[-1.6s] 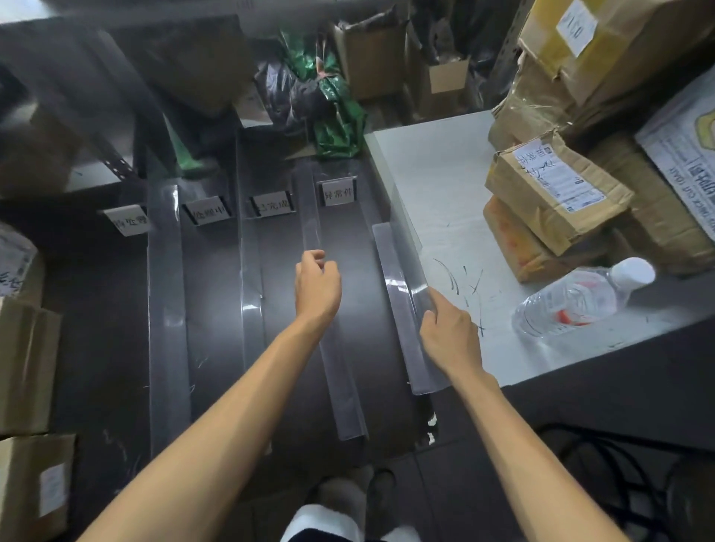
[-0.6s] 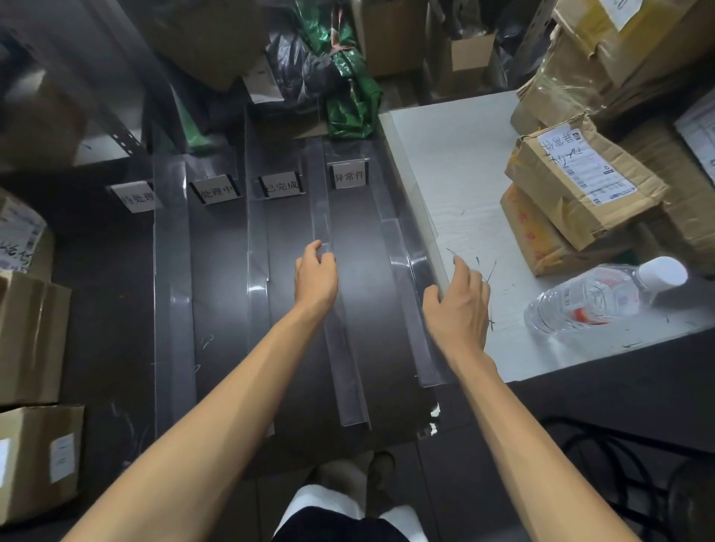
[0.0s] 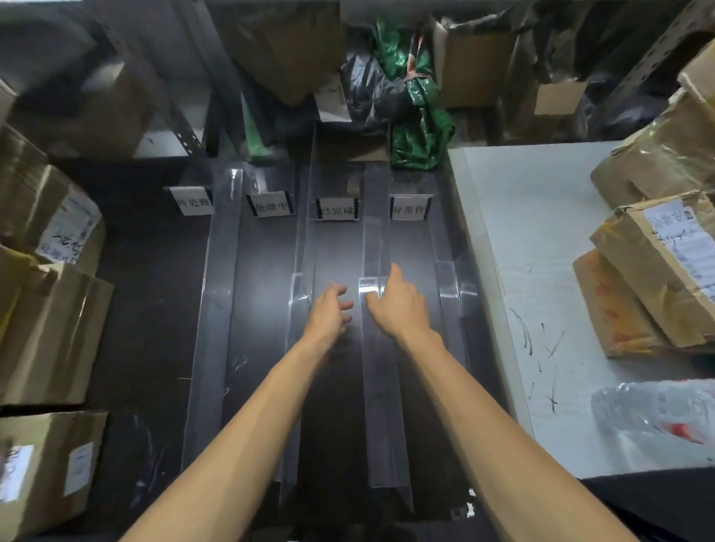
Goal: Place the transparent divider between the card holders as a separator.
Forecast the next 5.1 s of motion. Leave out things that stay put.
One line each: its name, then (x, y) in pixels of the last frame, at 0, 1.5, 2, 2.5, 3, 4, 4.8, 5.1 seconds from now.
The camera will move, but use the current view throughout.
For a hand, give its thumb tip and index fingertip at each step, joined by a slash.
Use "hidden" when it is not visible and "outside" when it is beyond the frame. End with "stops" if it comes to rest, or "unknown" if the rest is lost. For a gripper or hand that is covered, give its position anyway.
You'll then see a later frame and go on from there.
transparent plastic divider: (381, 313) (400, 308) stops
transparent plastic divider: (299, 304) (299, 304) (299, 304) (299, 304) (317, 300) (341, 297) (328, 303) (328, 303)
left hand: (335, 289)/(347, 290) (297, 286)/(313, 285) (206, 323)/(232, 312) (111, 425)/(137, 413) (144, 330)/(164, 322) (199, 253)/(218, 246) (175, 252)/(199, 243) (124, 247)/(153, 239)
right hand: (373, 292)/(391, 273) (317, 268)/(337, 237) (257, 294)/(251, 304) (282, 368)/(314, 335) (287, 301)/(315, 281) (320, 282)/(315, 289) (276, 248)/(287, 237) (175, 240)/(166, 245)

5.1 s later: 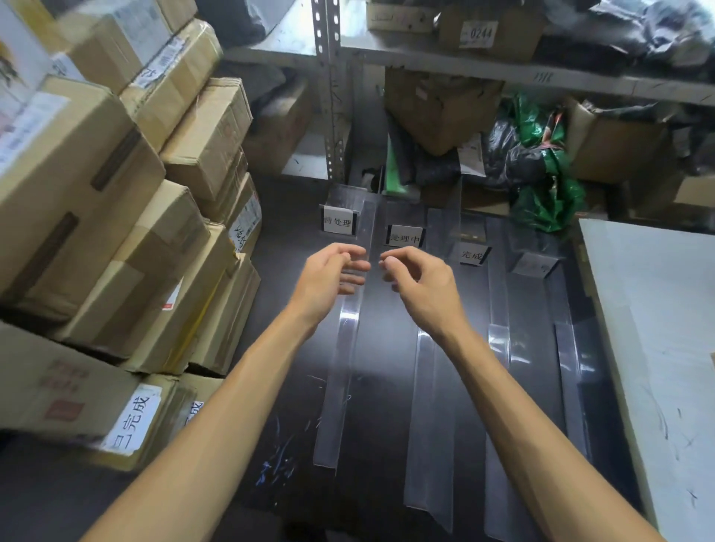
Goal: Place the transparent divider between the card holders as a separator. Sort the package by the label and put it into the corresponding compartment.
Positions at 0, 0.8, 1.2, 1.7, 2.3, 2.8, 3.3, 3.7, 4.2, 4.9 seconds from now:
white and orange box: outside outside outside outside outside (362, 206) (578, 276) (604, 296) (586, 286) (536, 304)

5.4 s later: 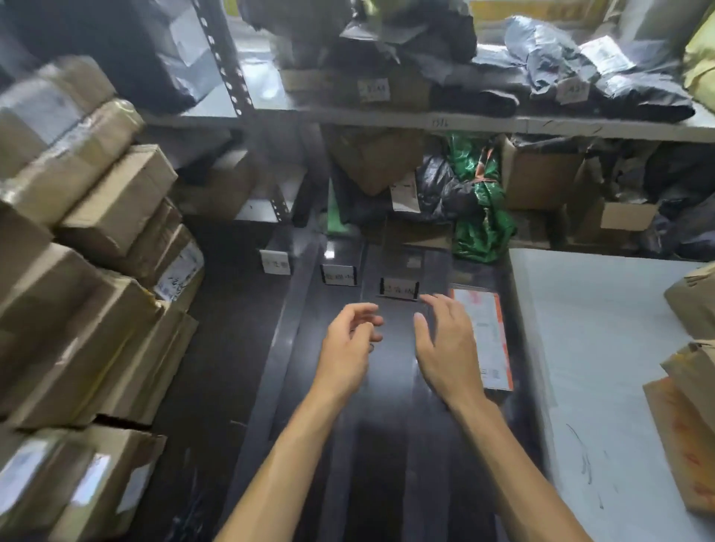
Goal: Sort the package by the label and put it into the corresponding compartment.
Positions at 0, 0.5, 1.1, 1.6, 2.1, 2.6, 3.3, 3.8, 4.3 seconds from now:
brown box with blue handwriting on label: outside outside outside outside (32, 253) (362, 331) (416, 333) (412, 327) (404, 333)
left hand: (364, 327)/(381, 312) outside outside outside outside (234, 264)/(256, 261) (372, 287)/(381, 288) (373, 307)/(379, 298) (377, 319)/(382, 308)
right hand: (418, 316)/(419, 299) outside outside outside (21, 253)/(92, 223) (375, 313)/(406, 299) (448, 302)/(427, 319) (436, 317)/(432, 315) (421, 312)/(414, 310)

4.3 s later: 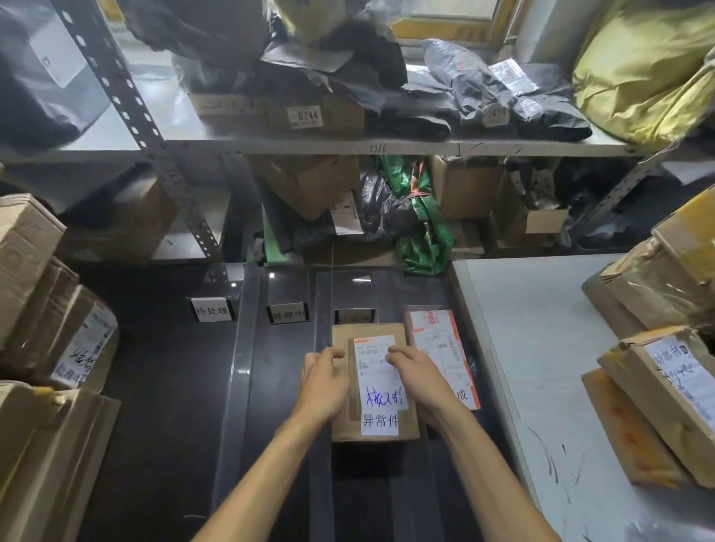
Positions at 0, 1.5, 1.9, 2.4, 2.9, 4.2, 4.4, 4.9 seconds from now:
brown box with blue-cornered white label: outside outside outside outside hidden (551, 504) (533, 520) (512, 524)
right hand: (388, 353)/(379, 350) outside outside outside unknown

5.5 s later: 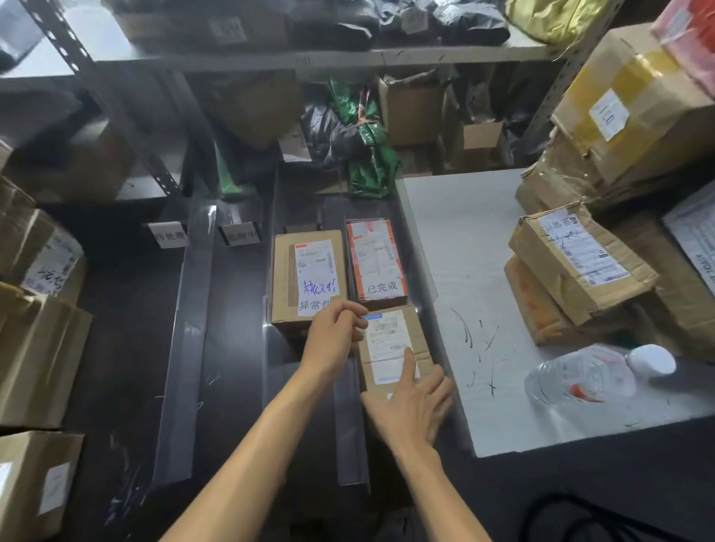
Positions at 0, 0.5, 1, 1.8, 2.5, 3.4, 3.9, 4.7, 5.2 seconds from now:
taped brown box with barcode label: outside outside outside outside outside outside (287, 283) (382, 247) (380, 257)
left hand: (346, 320)/(366, 316) (331, 314)/(350, 312) (314, 312)/(332, 310) outside outside outside (131, 232)/(192, 213) (349, 224)/(355, 214) (357, 240)/(364, 233)
right hand: (366, 386)/(414, 347) (377, 375)/(402, 347) (354, 345)/(358, 321) outside outside outside (115, 442)/(255, 289) (349, 269)/(408, 213) (355, 270)/(397, 234)

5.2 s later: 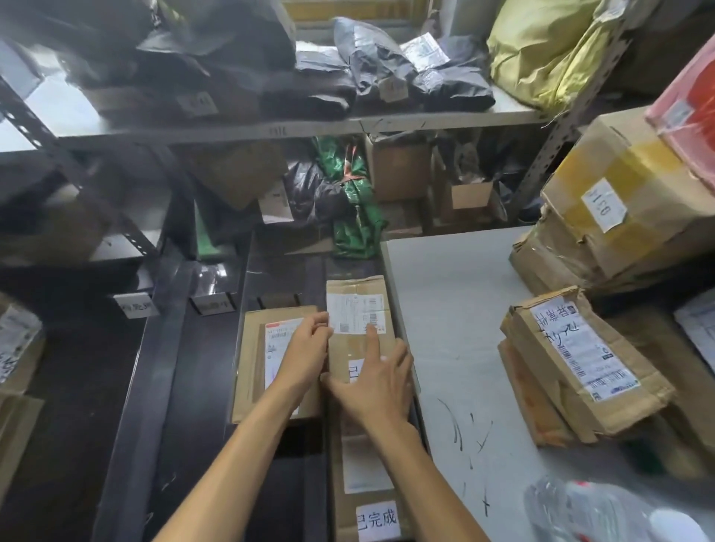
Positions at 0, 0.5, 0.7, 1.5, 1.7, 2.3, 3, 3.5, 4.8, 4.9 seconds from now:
long narrow cardboard box: outside outside outside outside outside outside outside outside (148, 481) (185, 481)
left hand: (327, 330)/(336, 319) (321, 326)/(332, 311) (274, 328)/(296, 314) unknown
right hand: (323, 368)/(373, 320) (342, 341)/(345, 318) (300, 319)/(286, 313) unknown

